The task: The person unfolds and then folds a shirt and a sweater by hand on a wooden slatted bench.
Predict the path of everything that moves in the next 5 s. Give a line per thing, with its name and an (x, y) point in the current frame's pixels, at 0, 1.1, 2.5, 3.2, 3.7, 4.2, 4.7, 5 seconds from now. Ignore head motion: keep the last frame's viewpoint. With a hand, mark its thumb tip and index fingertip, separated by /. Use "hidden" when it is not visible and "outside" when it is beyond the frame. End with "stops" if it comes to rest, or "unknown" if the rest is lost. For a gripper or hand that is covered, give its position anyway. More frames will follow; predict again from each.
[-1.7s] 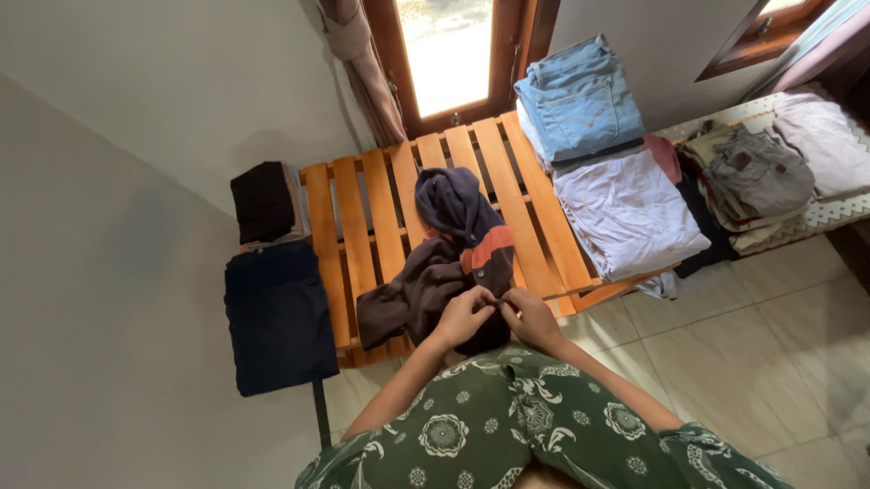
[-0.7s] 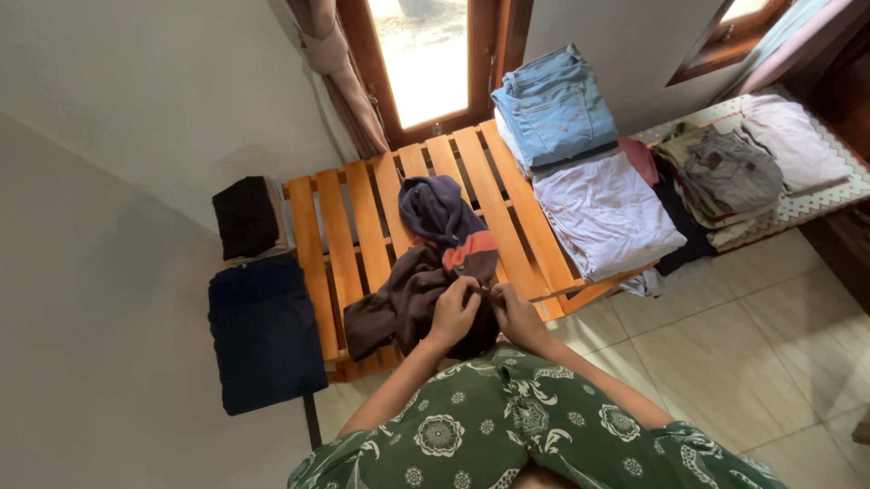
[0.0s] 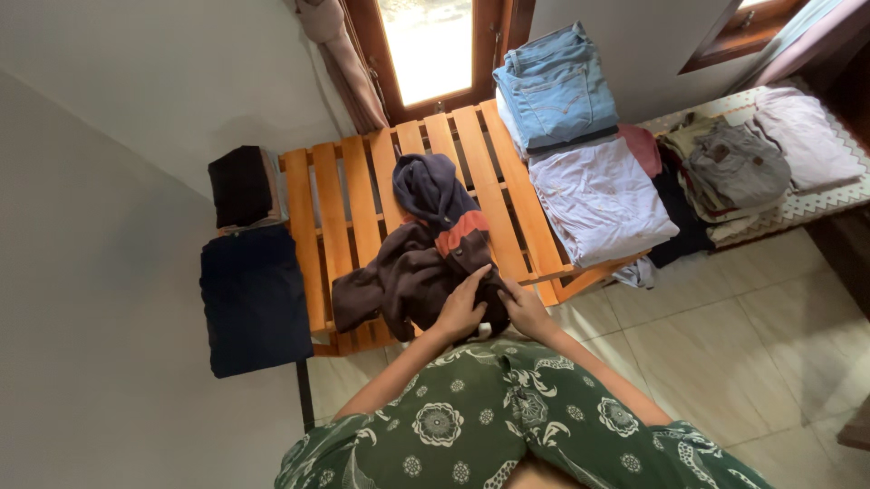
brown and navy buttoned shirt with orange stripe: (432, 247) (439, 239) (414, 238) stops
left hand: (486, 303)/(486, 268) (487, 316)/(482, 304) (440, 309)/(437, 309) (444, 314)/(444, 313) (448, 316)/(448, 314) stops
right hand: (500, 293)/(494, 281) (493, 276)/(499, 277) (447, 317)/(455, 315) (448, 320)/(457, 315) (451, 323)/(456, 310) (450, 325)/(454, 312) (448, 326)/(450, 315) (448, 328)/(449, 319)

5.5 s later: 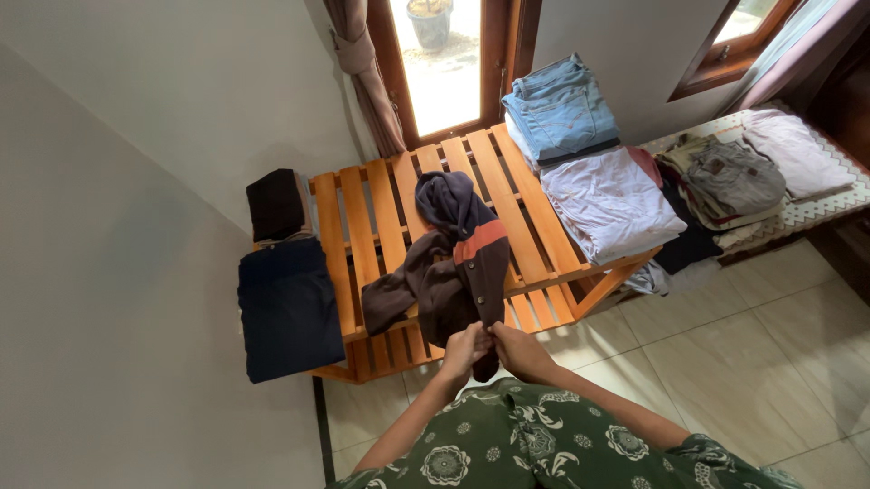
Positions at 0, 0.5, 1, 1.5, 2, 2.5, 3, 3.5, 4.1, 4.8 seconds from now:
brown and navy buttoned shirt with orange stripe: (450, 259) (454, 256) (452, 258) (452, 256) (464, 252) (474, 246) (483, 236) (484, 238) (482, 241) (473, 246)
left hand: (480, 326)/(491, 331) (488, 325)/(487, 329) (481, 314)/(485, 316) (473, 304)/(474, 304) (488, 317)/(490, 318) (487, 332)/(490, 335) (495, 340)/(495, 344) (498, 336)/(496, 333) (506, 339)/(502, 341) (507, 342)/(503, 342)
right hand: (496, 340)/(496, 335) (494, 349)/(489, 342) (498, 340)/(497, 328) (507, 331)/(505, 330) (506, 332)/(501, 326) (504, 330)/(508, 335) (516, 323)/(520, 327) (506, 337)/(513, 339) (512, 340)/(515, 336) (509, 346)/(518, 342)

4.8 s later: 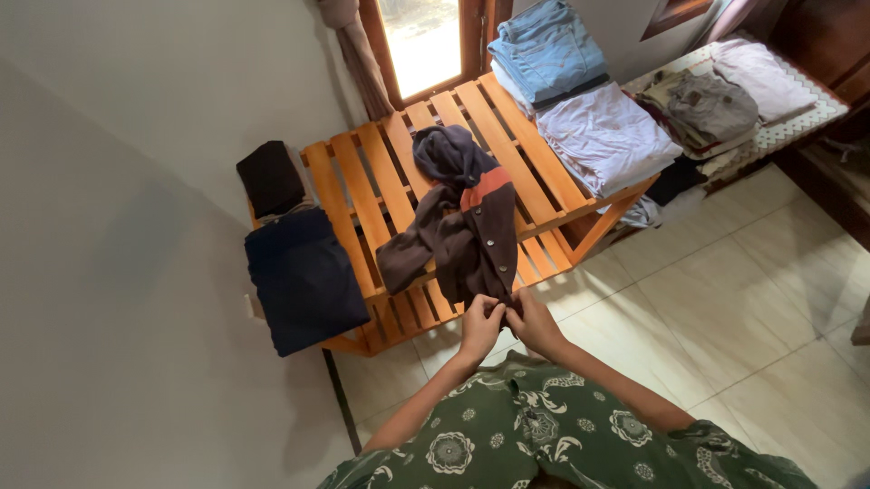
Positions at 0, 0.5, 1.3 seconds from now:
right hand: (506, 309)/(513, 304) (509, 312)/(508, 301) (498, 328)/(492, 319)

